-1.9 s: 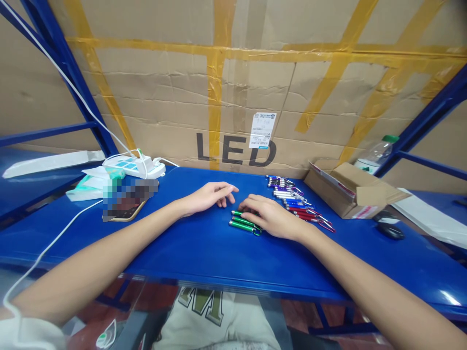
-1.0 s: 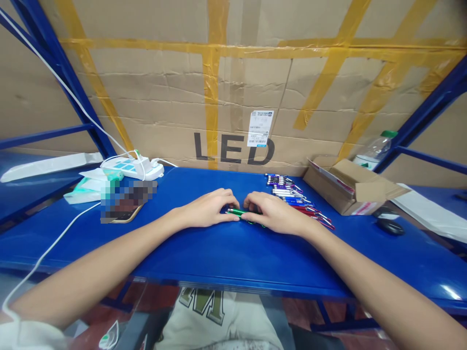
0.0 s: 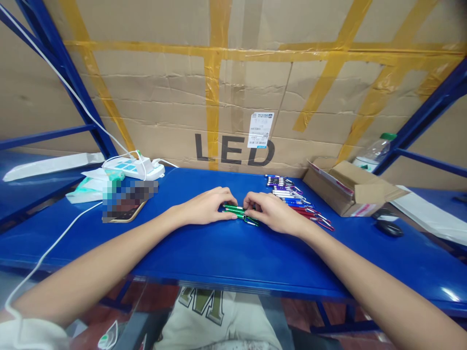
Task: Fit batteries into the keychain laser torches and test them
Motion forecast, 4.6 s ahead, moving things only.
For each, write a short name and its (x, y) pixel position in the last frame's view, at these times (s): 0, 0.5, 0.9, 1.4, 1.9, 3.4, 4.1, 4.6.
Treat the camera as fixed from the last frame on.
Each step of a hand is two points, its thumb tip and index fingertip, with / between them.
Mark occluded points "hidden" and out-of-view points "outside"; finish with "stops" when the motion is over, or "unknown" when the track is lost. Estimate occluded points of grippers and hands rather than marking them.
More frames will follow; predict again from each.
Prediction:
bunch of green keychain torches: (239, 212) (233, 206) (206, 186) (194, 175) (195, 173) (199, 174) (192, 172) (192, 172)
bunch of red keychain torches: (309, 214) (309, 214) (309, 214) (309, 214) (309, 214) (307, 215) (305, 213) (253, 211)
left hand: (238, 217)/(237, 209) (232, 209)/(233, 202) (204, 186)/(206, 182) (191, 174)/(194, 171) (189, 172)/(193, 171) (193, 179)/(200, 168) (209, 185)/(218, 172) (214, 187)/(219, 174)
right hand: (246, 211)/(246, 212) (245, 204)/(246, 205) (246, 203)/(246, 202) (247, 203)/(242, 194) (245, 204)/(241, 194) (298, 207)/(300, 201) (302, 216)/(300, 209) (254, 216)/(255, 213)

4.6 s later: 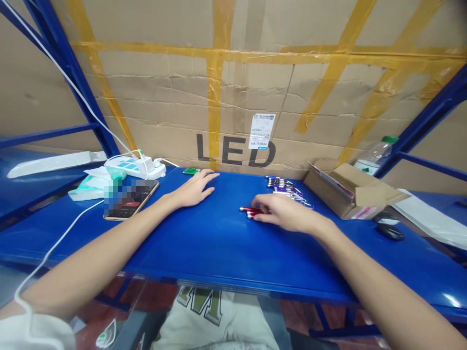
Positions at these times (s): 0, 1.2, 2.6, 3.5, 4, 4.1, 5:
bunch of red keychain torches: (253, 212) (238, 211) (235, 204) (234, 204) (237, 206) (237, 206) (238, 202)
left hand: (214, 187)/(220, 174) (217, 188)/(223, 186) (230, 207)/(230, 199) (231, 208)/(230, 201) (236, 211)/(234, 208) (237, 212)/(233, 209) (241, 202)/(240, 201)
right hand: (254, 217)/(255, 214) (246, 215)/(243, 209) (248, 209)/(245, 207) (250, 203)/(246, 206) (246, 212)/(247, 213) (246, 213)/(247, 214) (244, 209)/(245, 204)

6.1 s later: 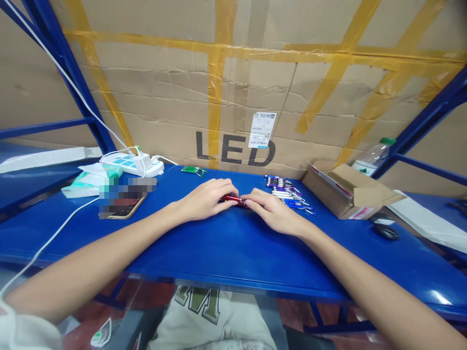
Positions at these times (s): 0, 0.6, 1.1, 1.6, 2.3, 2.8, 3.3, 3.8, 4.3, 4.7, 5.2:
right hand: (246, 201)/(237, 204) (246, 199)/(239, 203) (247, 198)/(239, 201) (246, 199)/(237, 203) (247, 194)/(238, 195) (247, 199)/(239, 198) (245, 202)/(240, 203) (245, 203)/(242, 203) (246, 203)/(240, 205) (247, 202)/(243, 207) (246, 201)/(247, 211)

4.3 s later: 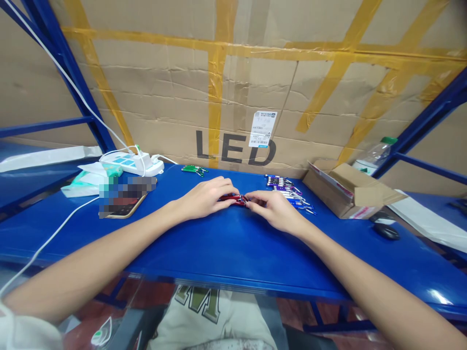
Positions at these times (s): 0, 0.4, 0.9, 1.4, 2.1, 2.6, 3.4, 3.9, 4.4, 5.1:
left hand: (236, 201)/(239, 197) (238, 202)/(240, 198) (239, 206)/(240, 200) (239, 207)/(235, 204) (234, 201)/(233, 198) (237, 198)/(236, 194) (241, 203)/(241, 200) (240, 199)/(237, 208) (240, 211)/(235, 216) (237, 218)/(238, 217)
right hand: (247, 202)/(240, 204) (247, 201)/(243, 206) (247, 201)/(247, 211) (248, 200)/(248, 210) (260, 223)/(268, 228) (251, 211)/(261, 219) (248, 202)/(249, 207) (248, 203)/(248, 207) (254, 206)/(258, 213) (250, 208)/(256, 215)

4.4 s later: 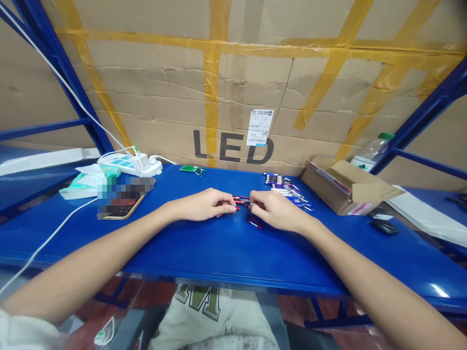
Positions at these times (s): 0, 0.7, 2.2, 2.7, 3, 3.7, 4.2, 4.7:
red torch barrel: (234, 208) (232, 214) (226, 213) stops
left hand: (238, 209)/(234, 215) (236, 216)/(237, 216) (227, 211)/(228, 212) (223, 203)/(225, 209) (222, 207)/(225, 212) (221, 206)/(225, 211) (222, 206)/(224, 212) (223, 202)/(226, 209)
right hand: (252, 204)/(256, 211) (248, 206)/(255, 214) (249, 201)/(250, 204) (242, 214)/(241, 213) (240, 217)/(238, 216) (242, 214)/(243, 216) (246, 212)/(245, 215) (249, 211)/(247, 218)

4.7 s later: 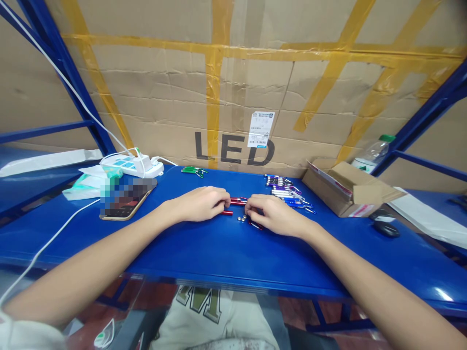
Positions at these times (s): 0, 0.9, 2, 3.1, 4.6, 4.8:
left hand: (224, 203)/(227, 210) (224, 200)/(228, 203) (226, 201)/(232, 202) (231, 206)/(225, 204) stops
right hand: (250, 213)/(248, 219) (243, 220)/(238, 218) (251, 202)/(250, 206) (252, 206)/(251, 210) (250, 205)/(250, 207) (249, 203)/(250, 205)

